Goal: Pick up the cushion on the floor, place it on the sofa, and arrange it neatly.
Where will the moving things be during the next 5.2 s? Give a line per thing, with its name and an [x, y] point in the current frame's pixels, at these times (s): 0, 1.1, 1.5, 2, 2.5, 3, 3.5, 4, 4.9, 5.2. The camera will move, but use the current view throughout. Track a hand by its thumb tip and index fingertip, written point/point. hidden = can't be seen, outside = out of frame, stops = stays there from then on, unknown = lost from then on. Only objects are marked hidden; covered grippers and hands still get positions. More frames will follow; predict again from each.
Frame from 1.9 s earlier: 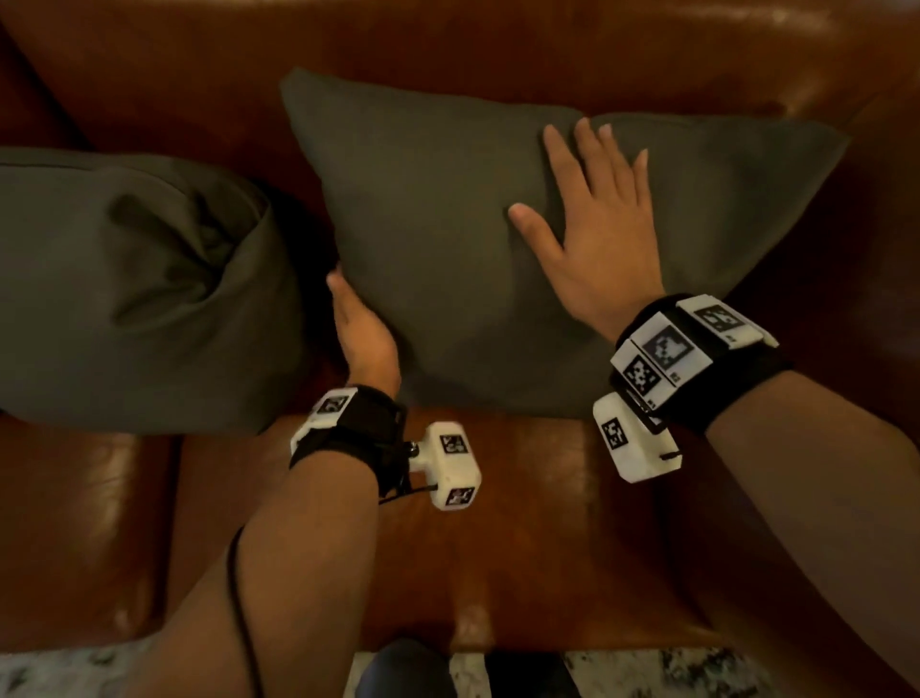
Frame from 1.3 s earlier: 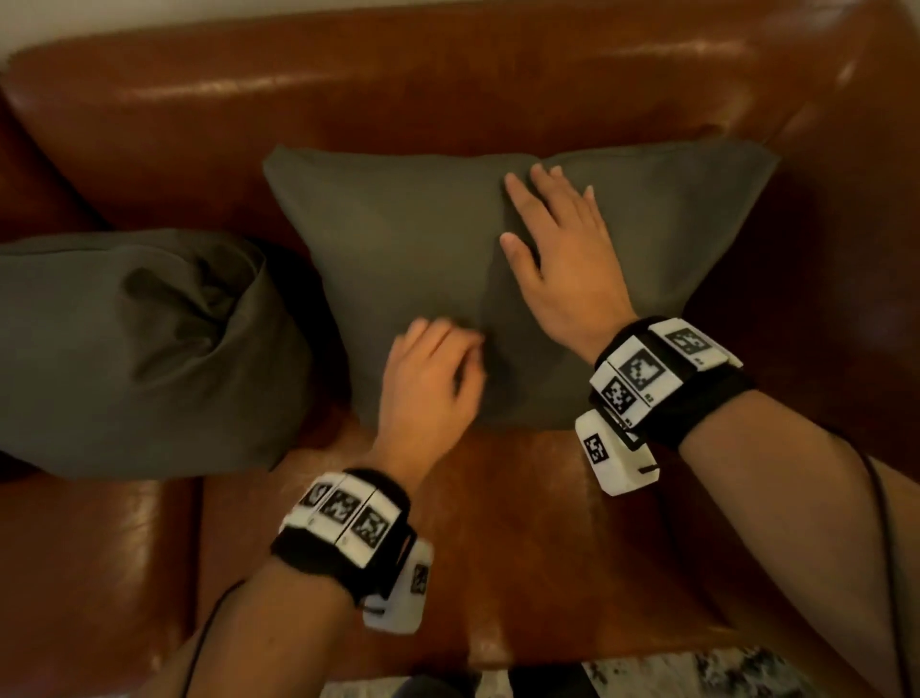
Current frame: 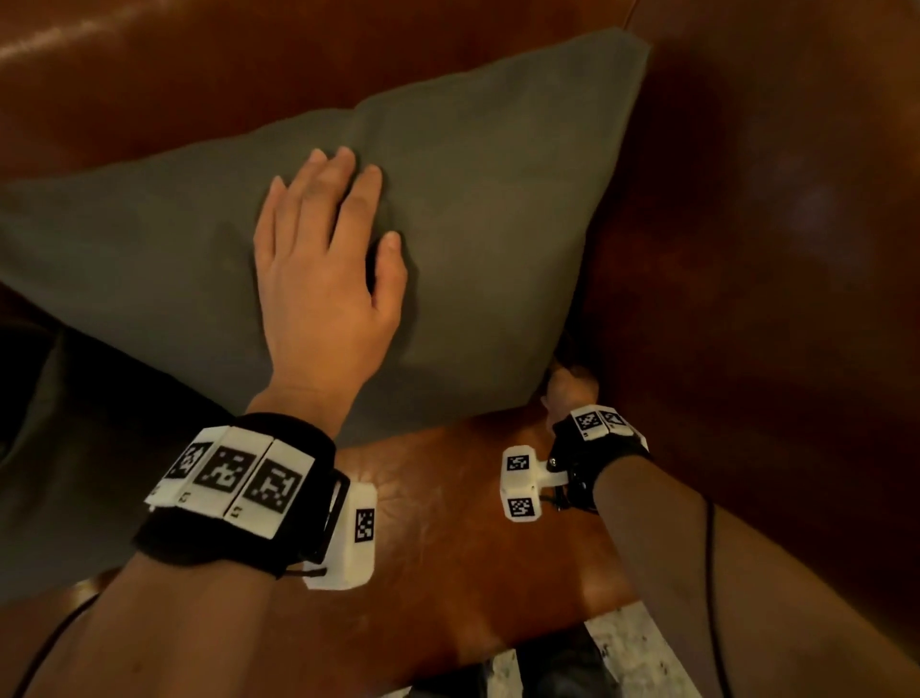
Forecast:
left hand: [381, 228]/[361, 168] [380, 223]/[354, 153] [406, 462]/[437, 418] [426, 418]/[437, 420] [329, 428]/[333, 408] [200, 271]/[108, 203] [254, 319]/[183, 256] [324, 418]/[325, 401] [243, 553]/[261, 549] [94, 686]/[105, 686]
right hand: [549, 355]/[544, 369] [570, 316]/[591, 290] [554, 291]/[572, 265] [429, 405]/[448, 414] [403, 384]/[402, 372] [503, 203]/[532, 111] [476, 250]/[474, 176] [473, 385]/[449, 354] [522, 454]/[523, 466] [366, 565]/[365, 573]

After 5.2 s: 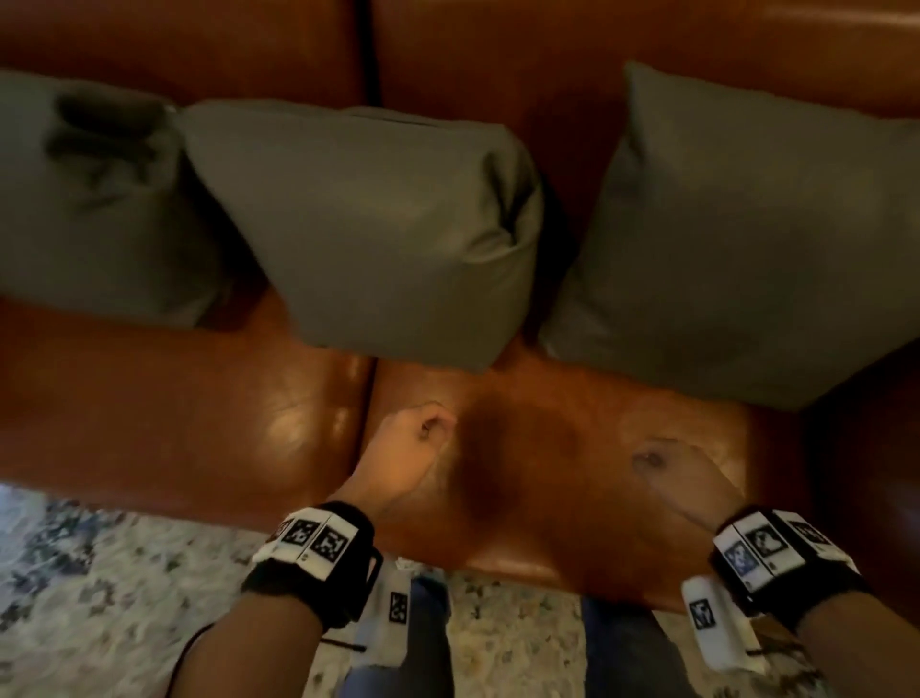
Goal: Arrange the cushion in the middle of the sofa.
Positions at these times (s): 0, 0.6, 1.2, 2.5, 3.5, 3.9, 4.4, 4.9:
gray-green zippered cushion: [381, 230] [381, 230] [376, 243] [359, 260] [365, 259] [366, 258] [360, 250] [363, 250]
left hand: [437, 430]/[461, 431] [357, 288]/[371, 300] [508, 171]/[525, 162] [485, 141]/[486, 140] [459, 115]/[455, 121] [456, 106]/[456, 122] [444, 100]/[455, 102] [487, 126]/[492, 130]
right hand: [633, 458]/[622, 466] [509, 214]/[513, 226] [505, 192]/[511, 201] [490, 238]/[507, 225] [516, 148]/[511, 165] [489, 166]/[499, 198] [531, 153]/[522, 169] [519, 150]/[518, 173]

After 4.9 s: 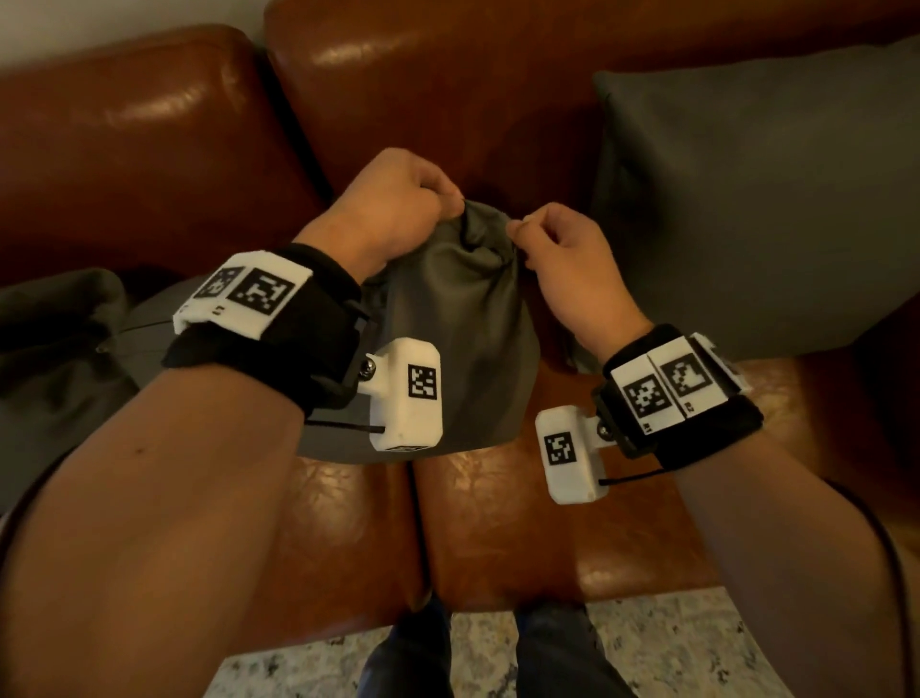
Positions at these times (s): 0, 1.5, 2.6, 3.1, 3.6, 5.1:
gray-green zippered cushion: [359, 338] [351, 332] [343, 338] [334, 346] [342, 342] [374, 335]
left hand: [463, 199]/[473, 205] [466, 193]/[475, 188] [446, 214]/[461, 215] [443, 209]/[455, 222] [437, 196]/[455, 199] [193, 299]/[181, 303]
right hand: [509, 218]/[517, 243] [497, 239]/[502, 226] [484, 244]/[505, 240] [470, 224]/[484, 226] [456, 208]/[471, 222] [424, 272]/[447, 223]

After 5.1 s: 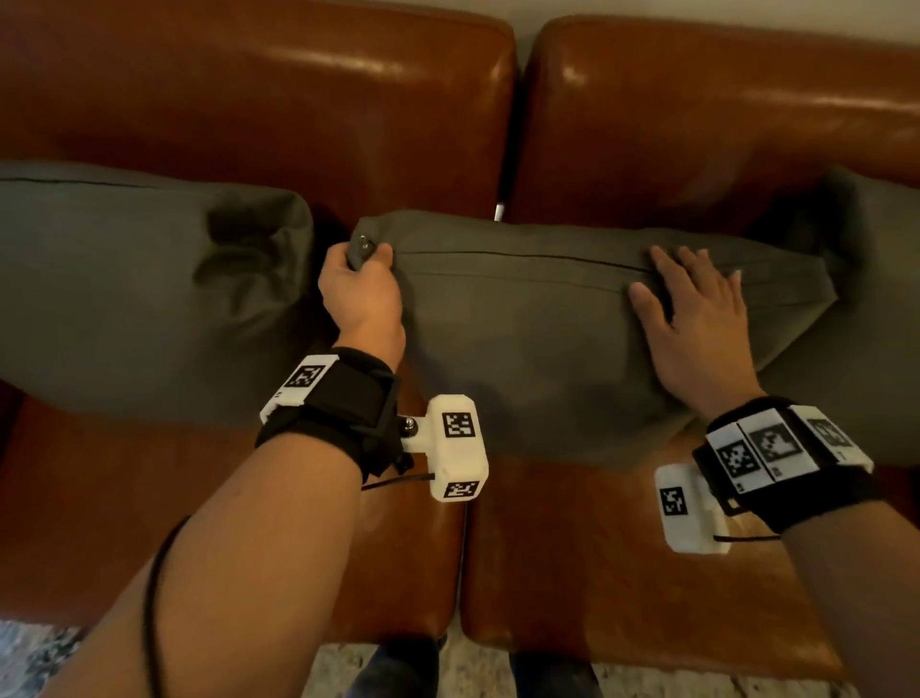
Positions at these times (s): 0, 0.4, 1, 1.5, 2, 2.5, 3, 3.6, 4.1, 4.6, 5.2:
gray-green zippered cushion: [561, 331] [573, 336] [568, 342] [585, 380] [574, 367] [565, 327] [537, 326] [505, 333] [500, 339] [508, 347] [502, 351]
left hand: [388, 247]/[384, 246] [392, 354]/[409, 383] [408, 375]/[418, 371] [590, 354]/[569, 359] [413, 364]/[413, 392] [413, 290]/[441, 299] [373, 294]/[383, 300] [396, 249]/[387, 256] [395, 232]/[392, 221] [410, 247]/[397, 270] [365, 222]/[377, 243]
right hand: [636, 285]/[655, 249] [664, 292]/[675, 261] [697, 356]/[712, 305] [731, 418]/[722, 409] [732, 397]/[844, 375] [713, 367]/[695, 346] [666, 255]/[702, 213] [418, 219]/[437, 215] [457, 211]/[463, 229] [442, 229]/[451, 251] [389, 246]/[391, 231]

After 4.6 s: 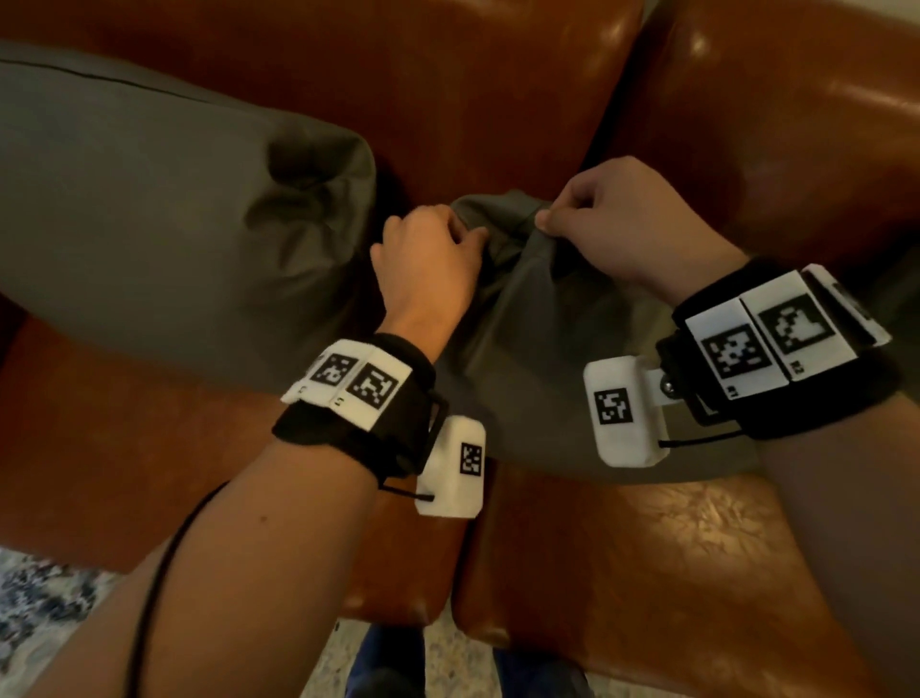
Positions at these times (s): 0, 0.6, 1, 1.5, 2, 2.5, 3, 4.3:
left hand: [485, 221]/[468, 245] [446, 185]/[455, 211] [449, 218]/[440, 231] [466, 215]/[444, 228] [439, 190]/[434, 214] [438, 168]/[424, 184] [432, 163]/[429, 181] [422, 204]/[444, 196]
right hand: [535, 208]/[542, 235] [471, 217]/[478, 201] [467, 192]/[478, 201] [494, 178]/[486, 189] [450, 203]/[429, 188] [450, 171]/[438, 174] [449, 165]/[451, 172] [486, 243]/[511, 238]

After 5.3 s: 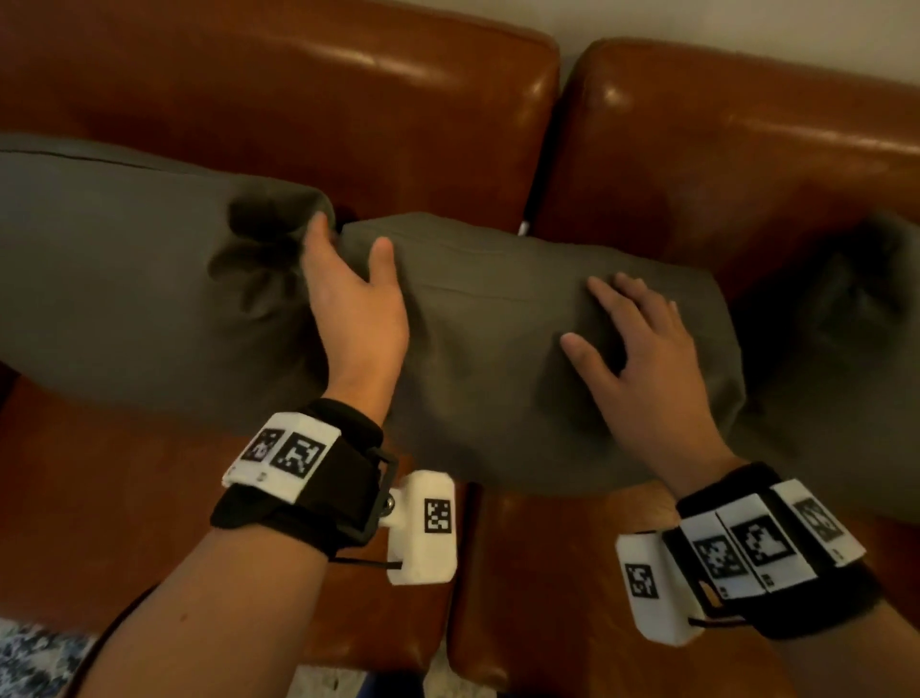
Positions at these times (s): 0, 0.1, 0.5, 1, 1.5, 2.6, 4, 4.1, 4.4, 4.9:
gray-green zippered cushion: [532, 353] [541, 358] [548, 357] [589, 390] [592, 383] [580, 390] [606, 378] [608, 377] [618, 378] [617, 378]
left hand: [374, 239]/[321, 213] [448, 238]/[411, 178] [686, 324]/[686, 310] [722, 343]/[713, 303] [660, 284]/[670, 291] [709, 291]/[683, 309] [728, 295]/[728, 289] [722, 283]/[728, 282] [723, 291]/[742, 277] [713, 293]/[736, 290]
right hand: [569, 334]/[590, 278] [575, 339]/[591, 283] [778, 361]/[778, 354] [695, 360]/[703, 369] [720, 347]/[740, 329] [689, 347]/[680, 351] [753, 354]/[756, 361] [761, 353]/[760, 358] [764, 323]/[764, 338] [775, 335]/[773, 344]

